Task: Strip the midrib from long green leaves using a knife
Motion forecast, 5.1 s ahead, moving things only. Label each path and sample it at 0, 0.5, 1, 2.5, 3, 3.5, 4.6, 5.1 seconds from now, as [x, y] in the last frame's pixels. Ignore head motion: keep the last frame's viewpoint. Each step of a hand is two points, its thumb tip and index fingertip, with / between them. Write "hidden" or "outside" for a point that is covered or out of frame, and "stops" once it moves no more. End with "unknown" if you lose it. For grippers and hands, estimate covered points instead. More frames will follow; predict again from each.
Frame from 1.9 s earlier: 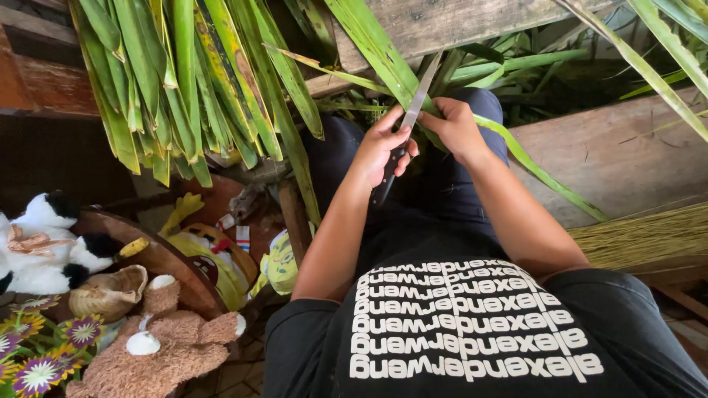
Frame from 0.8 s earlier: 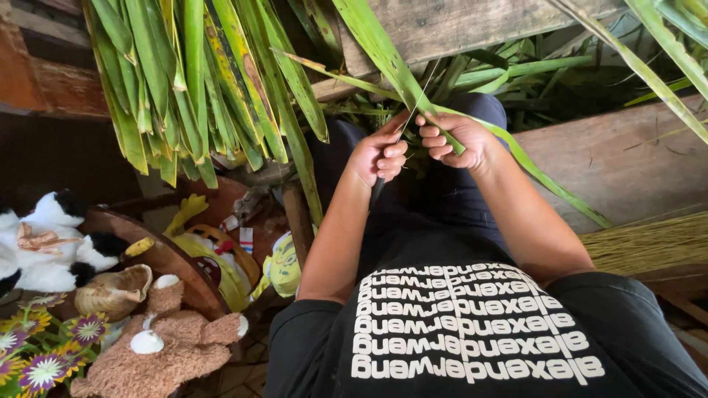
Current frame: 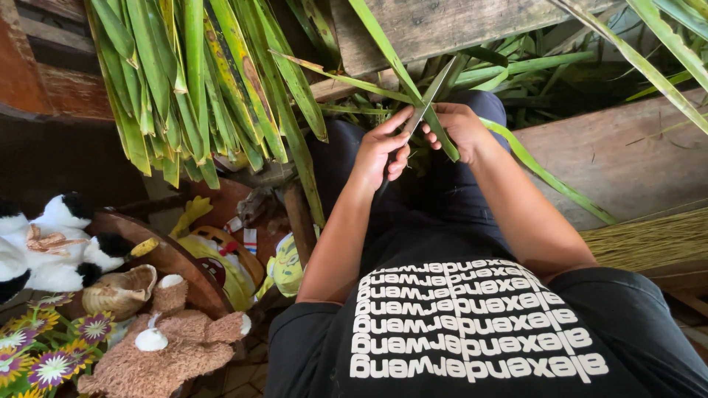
black-handled knife: [412, 126] [396, 116] [408, 122] [416, 116] [413, 113] [426, 123] [403, 119] [395, 109]
long green leaf with midrib: [383, 46] [371, 50] [372, 52] [384, 59] [389, 68] [402, 70] [372, 65] [367, 71]
left hand: [407, 135]/[408, 109] [398, 120]/[392, 97] [411, 126]/[402, 100] [417, 123]/[410, 100] [414, 117]/[406, 98] [429, 133]/[422, 107] [408, 122]/[400, 99] [401, 113]/[388, 90]

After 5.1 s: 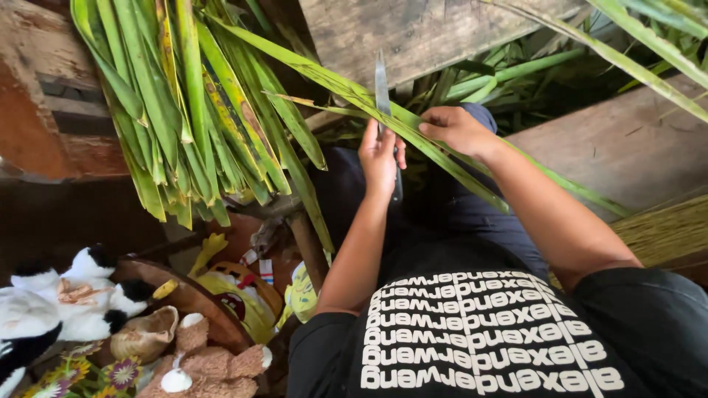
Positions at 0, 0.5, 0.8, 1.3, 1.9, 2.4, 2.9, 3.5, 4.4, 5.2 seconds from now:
black-handled knife: [385, 126] [397, 135] [400, 146] [412, 161] [410, 159] [401, 157] [418, 157] [415, 146] [419, 149] [428, 152]
long green leaf with midrib: [354, 95] [358, 100] [365, 110] [373, 120] [378, 132] [367, 134] [381, 118] [378, 112] [396, 119] [396, 108]
left hand: [390, 129]/[376, 110] [403, 142]/[386, 119] [405, 152]/[388, 126] [418, 166]/[400, 136] [414, 167]/[392, 137] [404, 166]/[385, 138] [420, 164]/[407, 134] [416, 156]/[404, 129] [422, 158]/[407, 129] [433, 161]/[412, 131]
right hand: [421, 128]/[417, 126] [404, 125]/[403, 121] [408, 128]/[408, 128] [416, 154]/[417, 151] [420, 152]/[422, 144] [415, 156]/[413, 148] [432, 146]/[427, 140] [437, 142]/[434, 142] [443, 146]/[439, 144] [440, 135]/[436, 134]

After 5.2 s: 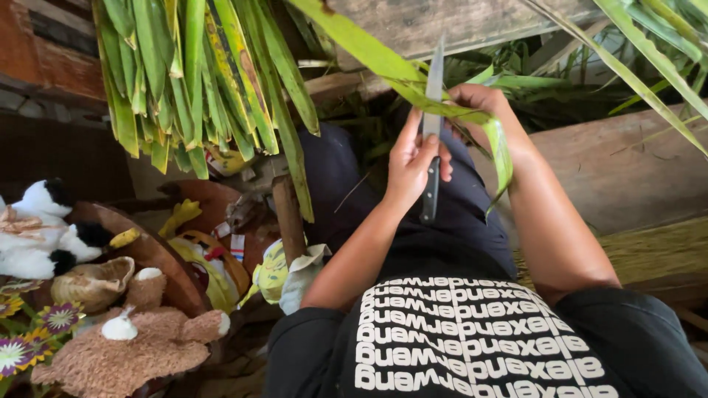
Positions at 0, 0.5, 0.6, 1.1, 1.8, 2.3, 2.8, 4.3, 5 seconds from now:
black-handled knife: [431, 126] [419, 124] [407, 119] [422, 128] [391, 119] [398, 121] [396, 120] [389, 116] [382, 118]
long green leaf with midrib: [405, 77] [404, 94] [402, 95] [412, 101] [419, 113] [415, 112] [424, 119] [434, 138] [438, 144]
left hand: [435, 137]/[418, 102] [419, 135]/[411, 102] [409, 129]/[398, 96] [424, 137]/[411, 106] [395, 127]/[377, 97] [401, 128]/[388, 97] [401, 126]/[383, 95] [393, 128]/[391, 104] [386, 129]/[375, 102]
right hand: [445, 112]/[441, 111] [453, 127]/[446, 128] [454, 130]/[449, 129] [441, 111]/[438, 112] [457, 128]/[453, 132] [441, 117]/[436, 120] [456, 131]/[449, 133] [397, 112]/[395, 114] [405, 116]/[411, 124]

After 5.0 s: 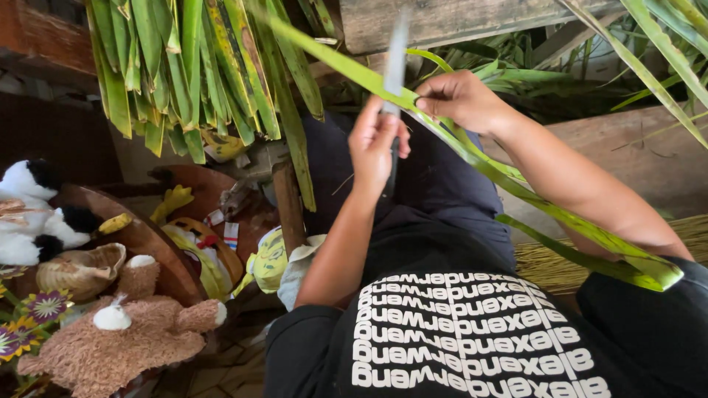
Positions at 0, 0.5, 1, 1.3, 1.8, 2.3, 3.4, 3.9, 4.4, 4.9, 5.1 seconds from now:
black-handled knife: [391, 106] [404, 112] [410, 115] [407, 113] [384, 110] [392, 117] [369, 117] [350, 73] [373, 79] [338, 107] [363, 136]
long green leaf with midrib: [448, 135] [449, 139] [454, 144] [453, 145] [413, 200] [404, 204] [404, 101] [415, 162] [409, 190] [408, 114] [410, 85]
left hand: [395, 118]/[384, 89] [404, 122]/[391, 83] [409, 129]/[405, 87] [407, 128]/[399, 90] [379, 127]/[376, 85] [383, 146]/[381, 84] [385, 122]/[374, 131] [366, 77]/[354, 77] [387, 91]/[364, 84] [367, 112]/[335, 112] [369, 152]/[351, 150]
right hand: [415, 105]/[421, 114] [413, 100]/[410, 100] [416, 98]/[423, 104] [414, 95]/[425, 103] [420, 90]/[427, 91] [401, 121]/[406, 109] [456, 75]/[473, 78] [437, 125]/[439, 135] [388, 177]/[410, 139] [435, 120]/[433, 123] [436, 87]/[430, 89]

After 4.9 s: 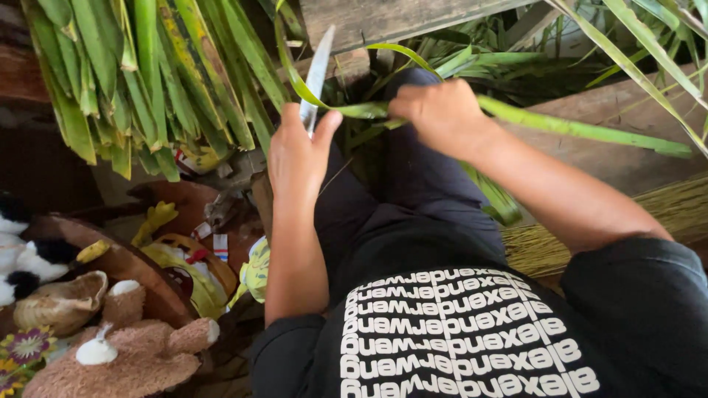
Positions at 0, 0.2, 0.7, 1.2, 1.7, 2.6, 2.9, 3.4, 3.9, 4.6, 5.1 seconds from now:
black-handled knife: [308, 111] [337, 138] [408, 171] [402, 120] [381, 101] [397, 127] [401, 131] [395, 132] [392, 128] [395, 124] [365, 107]
long green leaf with midrib: [382, 111] [381, 80] [463, 62] [442, 68] [431, 109] [393, 76] [394, 82] [392, 87] [394, 89] [397, 92] [388, 99]
left hand: [337, 114]/[305, 116] [345, 154]/[326, 154] [409, 178]/[397, 177] [407, 131]/[397, 127] [378, 100]/[389, 128] [395, 135]/[381, 91] [399, 139]/[387, 94] [397, 132]/[387, 93] [395, 127]/[384, 94] [396, 125]/[388, 92] [368, 111]/[355, 79]
right hand: [409, 115]/[407, 118] [407, 80]/[401, 83] [377, 61]/[356, 55] [353, 65]/[342, 63] [407, 94]/[405, 66] [408, 92]/[406, 100] [407, 98]/[403, 93] [406, 102]/[409, 106] [408, 110]/[406, 110] [408, 104]/[406, 102] [400, 107]/[398, 95]

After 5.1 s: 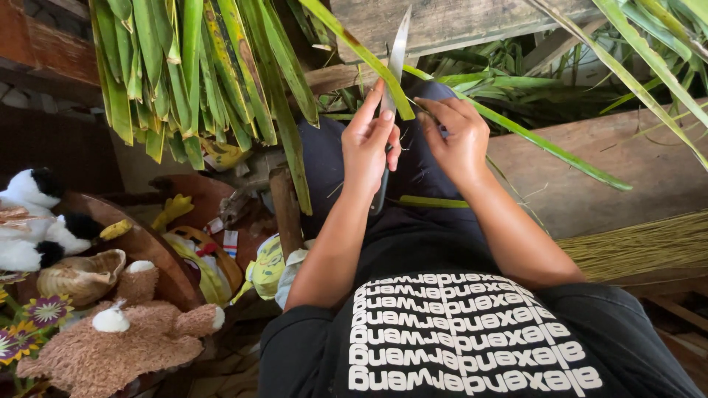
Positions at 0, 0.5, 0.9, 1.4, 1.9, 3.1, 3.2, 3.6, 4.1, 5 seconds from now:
black-handled knife: [387, 111] [388, 108] [378, 99] [373, 99] [383, 106] [357, 90] [355, 89] [339, 80] [391, 101] [414, 128]
long green leaf with midrib: [409, 104] [403, 98] [399, 105] [393, 100] [396, 105] [391, 98] [395, 96] [414, 89] [426, 113] [437, 118]
left hand: [390, 114]/[380, 84] [390, 110]/[380, 79] [380, 108]/[369, 77] [374, 107]/[360, 77] [387, 116]/[372, 86] [358, 93]/[341, 66] [356, 91]/[340, 64] [338, 82]/[317, 53] [394, 104]/[387, 68] [415, 128]/[396, 90]
right hand: [421, 112]/[419, 100] [417, 110]/[407, 94] [416, 106]/[403, 111] [401, 103]/[397, 98] [402, 104]/[392, 104] [406, 102]/[393, 98] [410, 103]/[397, 98] [424, 94]/[413, 93] [425, 100]/[422, 80] [421, 127]/[422, 116]

